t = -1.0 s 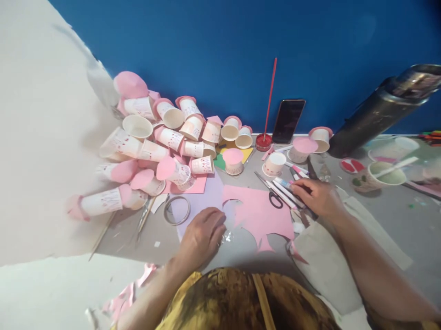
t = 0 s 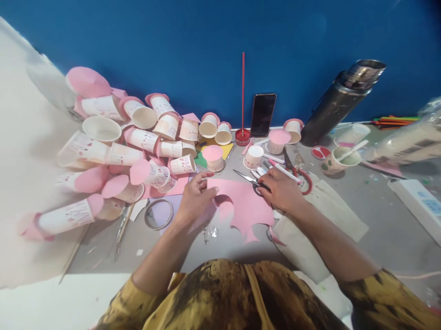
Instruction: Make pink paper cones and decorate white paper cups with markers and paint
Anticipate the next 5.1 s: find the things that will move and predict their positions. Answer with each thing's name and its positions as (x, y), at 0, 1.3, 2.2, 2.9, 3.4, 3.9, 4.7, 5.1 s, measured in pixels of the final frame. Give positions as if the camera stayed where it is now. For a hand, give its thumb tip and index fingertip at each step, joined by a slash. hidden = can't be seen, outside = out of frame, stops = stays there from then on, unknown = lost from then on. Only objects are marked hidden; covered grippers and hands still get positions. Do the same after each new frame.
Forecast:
metal ring bangle: (158, 214) (158, 214) (154, 212) (206, 209) (239, 207) (239, 207) (238, 203) (236, 203)
left hand: (220, 189)/(215, 176) (237, 225)/(243, 220) (177, 222)/(179, 226) unknown

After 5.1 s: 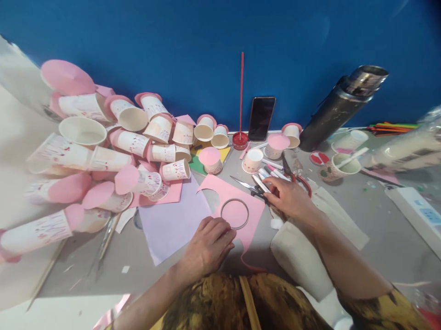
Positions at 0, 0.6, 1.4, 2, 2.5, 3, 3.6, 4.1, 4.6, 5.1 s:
metal ring bangle: (234, 214) (235, 214) (234, 213) (234, 211) (234, 212) (235, 214) (235, 215) (234, 223) (235, 214) (235, 214)
white marker with pink tip: (261, 184) (265, 187) (289, 173) (282, 177) (281, 176) hidden hidden hidden hidden hidden
white pen with purple end: hidden hidden hidden hidden (271, 182) (265, 179) (218, 202) (212, 211) (237, 185) (263, 231)
left hand: (232, 242)/(238, 236) (231, 246)/(235, 235) (230, 241)/(235, 239) (230, 236)/(237, 233) (230, 236)/(237, 235) (231, 247)/(238, 237) (228, 249)/(230, 252) (230, 248)/(234, 247) (230, 248)/(234, 247) (226, 243)/(238, 223)
right hand: (267, 193)/(262, 185) (259, 189)/(254, 191) (288, 178)/(288, 173) (285, 190)/(278, 185) (271, 195)/(277, 193) (271, 191)/(266, 178) (215, 200)/(219, 202) (208, 207)/(215, 210) (236, 183)/(238, 186) (259, 231)/(255, 230)

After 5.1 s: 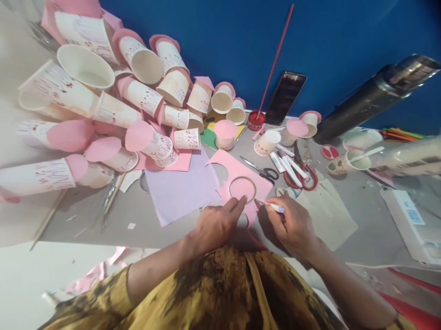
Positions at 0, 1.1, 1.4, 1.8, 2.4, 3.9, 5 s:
pink paper sheet: (240, 183) (240, 183) (240, 183) (240, 183) (240, 183) (222, 166) (203, 144)
metal ring bangle: (243, 190) (244, 189) (245, 189) (240, 200) (241, 212) (184, 182) (184, 182)
white pen with purple end: (273, 206) (241, 223) (239, 218) (270, 224) (309, 204) (306, 167) (251, 170)
left hand: (230, 214)/(244, 199) (232, 204)/(241, 194) (233, 205)/(240, 196) (229, 208)/(239, 203) (230, 226)/(233, 226) (218, 185)/(205, 190) (195, 168)/(181, 157)
right hand: (269, 207)/(265, 205) (244, 229)/(238, 224) (241, 226)/(235, 221) (269, 229)/(264, 227) (300, 203)/(296, 198) (305, 184)/(299, 174) (269, 177)/(270, 176)

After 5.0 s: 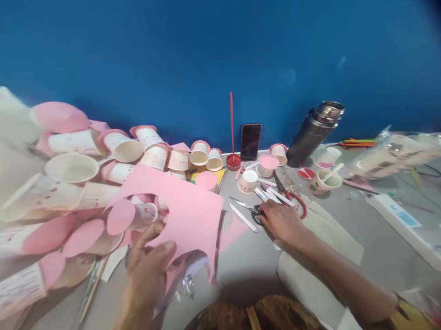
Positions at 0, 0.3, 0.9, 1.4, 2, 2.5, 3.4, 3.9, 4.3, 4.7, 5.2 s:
pink paper sheet: (185, 213) (186, 211) (218, 214) (183, 186) (202, 193) (201, 193) (204, 193) (205, 195) (204, 195) (199, 196) (199, 199)
black-handled scissors: (254, 211) (265, 213) (258, 197) (254, 239) (236, 228) stops
left hand: (180, 242)/(166, 231) (166, 235)/(164, 219) (209, 227)/(210, 221) (181, 195)/(186, 188) (202, 199)/(213, 200) (204, 203)/(208, 206) (205, 204)/(213, 206) (206, 203)/(212, 209) (206, 204)/(211, 213) (201, 204)/(200, 220) (203, 205)/(198, 221)
right hand: (262, 215)/(263, 213) (267, 220)/(263, 223) (244, 212)/(249, 211) (249, 272)/(247, 249) (226, 245)/(233, 246) (227, 242)/(233, 247) (229, 246)/(236, 251) (228, 246)/(236, 249) (228, 246)/(237, 249) (229, 245)/(240, 251) (232, 240)/(238, 248)

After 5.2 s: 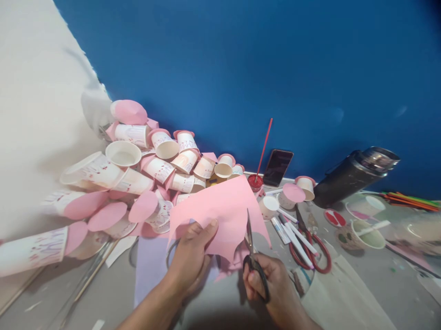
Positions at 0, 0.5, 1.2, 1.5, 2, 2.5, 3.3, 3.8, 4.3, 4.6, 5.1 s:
pink paper sheet: (220, 213) (219, 214) (217, 214) (214, 216) (213, 218) (211, 221) (209, 224) (206, 228) stops
black-handled scissors: (252, 257) (251, 257) (251, 257) (250, 258) (249, 261) (248, 264) (246, 266) (244, 268) stops
left hand: (223, 220)/(213, 236) (222, 221)/(217, 235) (220, 221)/(217, 240) (216, 227)/(210, 238) (214, 222)/(218, 237) (210, 227)/(209, 246) (205, 228)/(178, 247) (203, 234)/(171, 251) (203, 235)/(176, 250) (204, 236)/(175, 251) (203, 235)/(168, 249)
right hand: (245, 271)/(246, 282) (241, 273)/(246, 283) (241, 274)/(247, 283) (240, 277)/(246, 285) (238, 280)/(247, 291) (238, 284)/(247, 293) (240, 290)/(249, 297) (234, 292)/(247, 299) (236, 296)/(245, 302) (236, 295)/(247, 302) (235, 291)/(249, 304)

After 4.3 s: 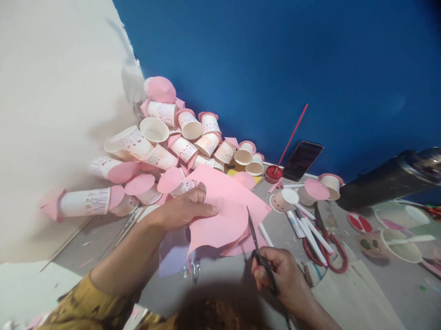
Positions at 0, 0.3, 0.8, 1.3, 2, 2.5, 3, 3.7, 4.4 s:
black-handled scissors: (258, 251) (258, 250) (258, 251) (256, 252) (256, 255) (256, 256) (255, 258) (255, 258) (259, 261)
left hand: (224, 211)/(198, 220) (225, 212)/(197, 221) (224, 212)/(191, 218) (221, 215)/(193, 220) (221, 216)/(193, 206) (220, 217)/(191, 210) (216, 219)/(192, 208) (216, 219)/(188, 210) (218, 220)/(220, 223)
right hand: (249, 270)/(256, 277) (249, 269)/(257, 278) (248, 266)/(259, 280) (247, 272)/(257, 280) (250, 275)/(257, 280) (247, 275)/(260, 284) (246, 280)/(258, 285) (244, 278)/(259, 287) (255, 287)/(256, 290)

